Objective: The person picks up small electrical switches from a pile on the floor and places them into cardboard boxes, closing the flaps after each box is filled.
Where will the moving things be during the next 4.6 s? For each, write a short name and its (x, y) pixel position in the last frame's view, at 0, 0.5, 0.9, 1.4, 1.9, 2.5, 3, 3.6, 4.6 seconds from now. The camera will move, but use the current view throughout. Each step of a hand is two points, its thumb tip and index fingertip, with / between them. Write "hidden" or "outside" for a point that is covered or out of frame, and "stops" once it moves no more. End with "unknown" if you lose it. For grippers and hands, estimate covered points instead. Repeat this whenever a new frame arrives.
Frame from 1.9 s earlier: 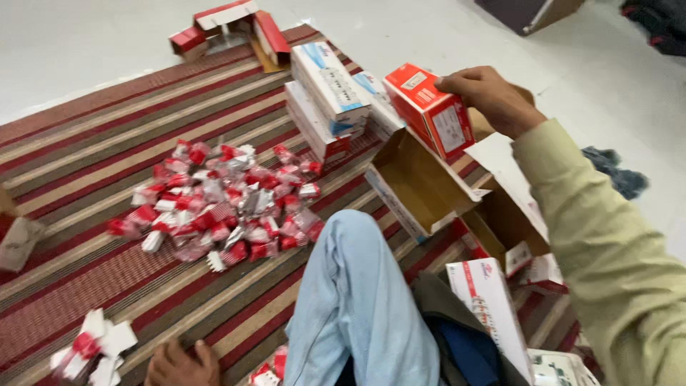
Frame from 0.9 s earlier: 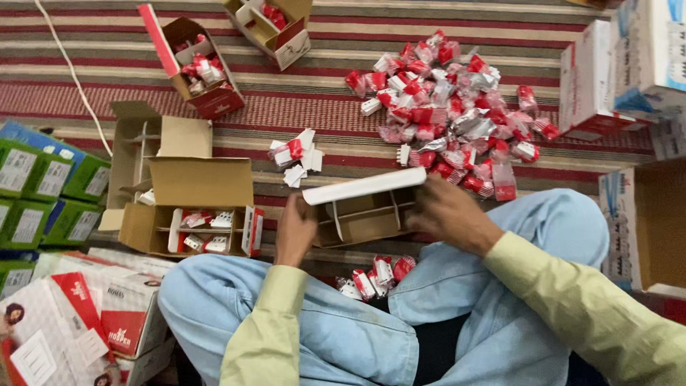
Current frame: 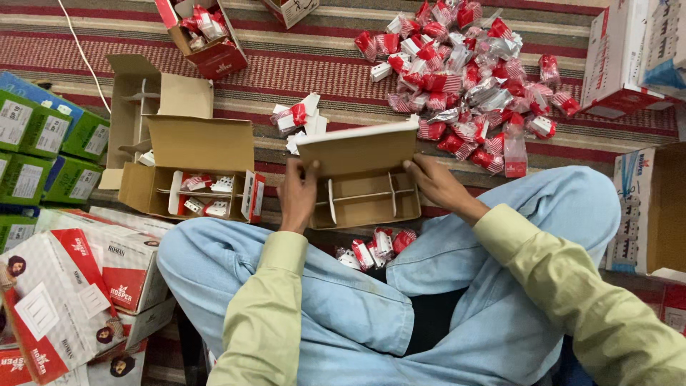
orange cardboard box with dividers: (360, 184) (363, 180) (365, 181) (369, 183) (367, 182) (355, 170) (358, 169) stops
empty clear plastic wrapper: (516, 157) (516, 157) (516, 157) (516, 157) (516, 157) (516, 157) (516, 157) (568, 155) hidden
left hand: (319, 165)/(314, 161) (315, 167)/(304, 139) (323, 163)/(318, 145) (326, 167)/(318, 146) (322, 166)/(315, 144) (311, 165)/(296, 145) (309, 163)/(298, 145) (315, 163)/(302, 146) (314, 168)/(301, 150)
right hand: (405, 163)/(406, 169) (403, 167)/(408, 172) (407, 163)/(408, 167) (492, 139)/(496, 120) (476, 137)/(480, 125) (491, 108)/(492, 103) (533, 112)/(541, 114) (553, 166)/(555, 164) (482, 125)/(489, 106)

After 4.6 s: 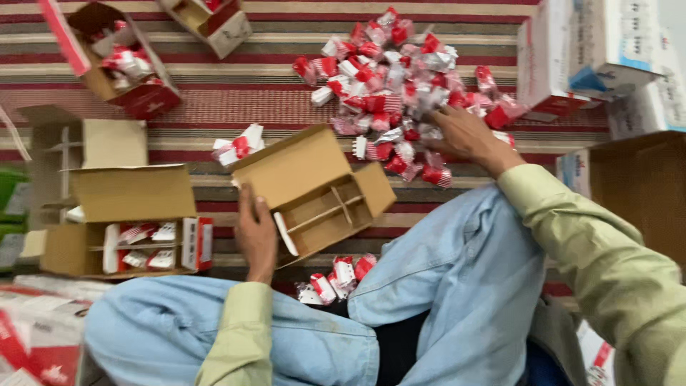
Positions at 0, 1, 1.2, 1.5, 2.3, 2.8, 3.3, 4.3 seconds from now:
orange cardboard box with dividers: (311, 199) (320, 211) (319, 210) (319, 209) (319, 208) (322, 209) stops
switch in red and clear wrapper: hidden hidden hidden hidden (500, 75) (458, 125) (451, 133) hidden
left hand: (259, 202)/(244, 183) (268, 202)/(259, 180) (269, 202)/(260, 180) (268, 202)/(259, 181) (270, 201)/(261, 179) (270, 202)/(261, 179) (271, 202)/(262, 179) (276, 200)/(267, 177)
right hand: (425, 139)/(430, 119) (453, 144)/(460, 132) (432, 146)/(445, 141) (416, 135)/(438, 120) (495, 66)/(492, 64) (468, 122)/(479, 114) (469, 100)/(462, 107) (355, 116)/(352, 104)

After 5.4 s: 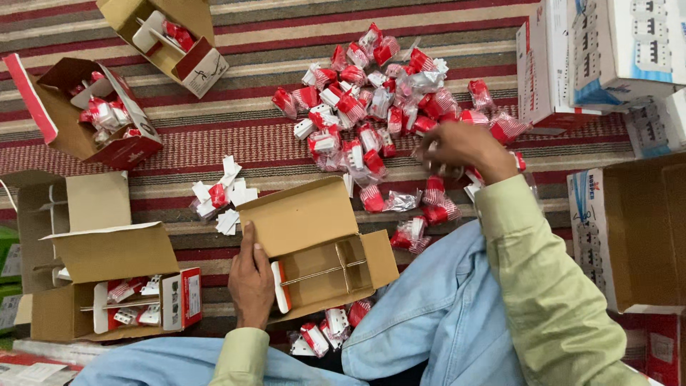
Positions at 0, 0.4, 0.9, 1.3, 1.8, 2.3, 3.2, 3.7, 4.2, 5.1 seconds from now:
switch in red and clear wrapper: hidden (382, 106) (372, 106) (379, 121) (371, 121) (364, 127) (366, 124) (359, 129) (412, 123) hidden
right hand: (420, 161)/(414, 160) (391, 124)/(390, 116) (385, 108)/(365, 93) (383, 91)/(353, 121) (365, 107)/(348, 123) (366, 102)/(350, 108) (355, 125)/(352, 116) (352, 136)/(346, 108) (390, 147)/(398, 127) (438, 145)/(430, 151)

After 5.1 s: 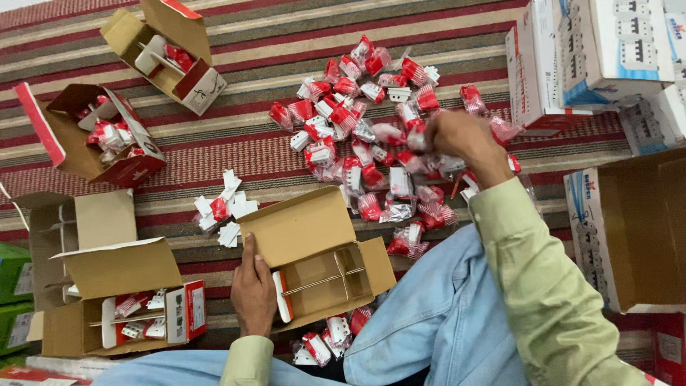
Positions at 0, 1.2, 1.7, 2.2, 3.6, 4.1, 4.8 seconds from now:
unwrapped white switch: (431, 75) hidden (430, 75) (441, 56) (420, 67) (412, 73) (450, 67)
right hand: (431, 150)/(424, 156) (417, 104)/(409, 78) (427, 89)/(436, 76) (442, 64)/(450, 49) (424, 57)/(417, 52) (406, 84)/(405, 56) (443, 67)/(444, 53)

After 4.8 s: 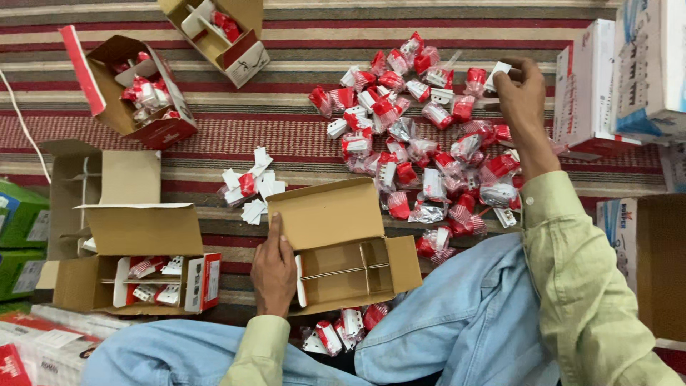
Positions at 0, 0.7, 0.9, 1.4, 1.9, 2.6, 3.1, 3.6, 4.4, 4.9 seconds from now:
unwrapped white switch: (497, 76) (517, 44) stops
switch in red striped wrapper: hidden hidden hidden hidden hidden hidden (374, 303) (347, 342) stops
right hand: (497, 74)/(499, 61) (493, 137)/(515, 115) (493, 138)/(506, 117) (510, 132)/(513, 123) (497, 136)/(501, 122) (494, 121)/(511, 112) (371, 321)/(353, 293) (381, 240)/(380, 229) (381, 234)/(387, 220) (380, 235)/(387, 212)

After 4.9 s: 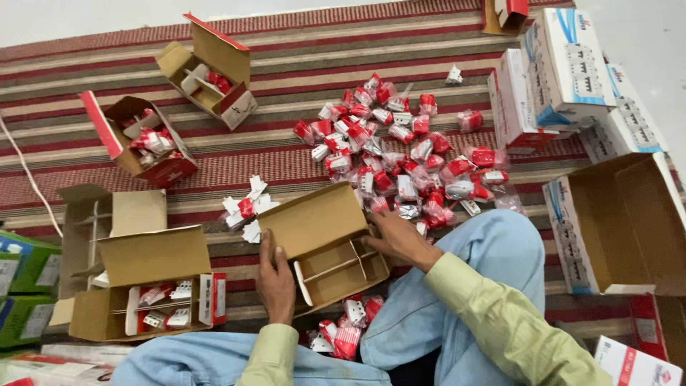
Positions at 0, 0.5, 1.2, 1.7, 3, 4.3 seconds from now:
orange cardboard box with dividers: (326, 254) (310, 241) stops
left hand: (277, 250)/(268, 231) (261, 256)/(247, 242) stops
right hand: (365, 240)/(368, 220) (407, 223)/(397, 190) (430, 147)/(433, 132) (401, 170)/(406, 159) (412, 135)/(408, 114) (414, 112)/(395, 132)

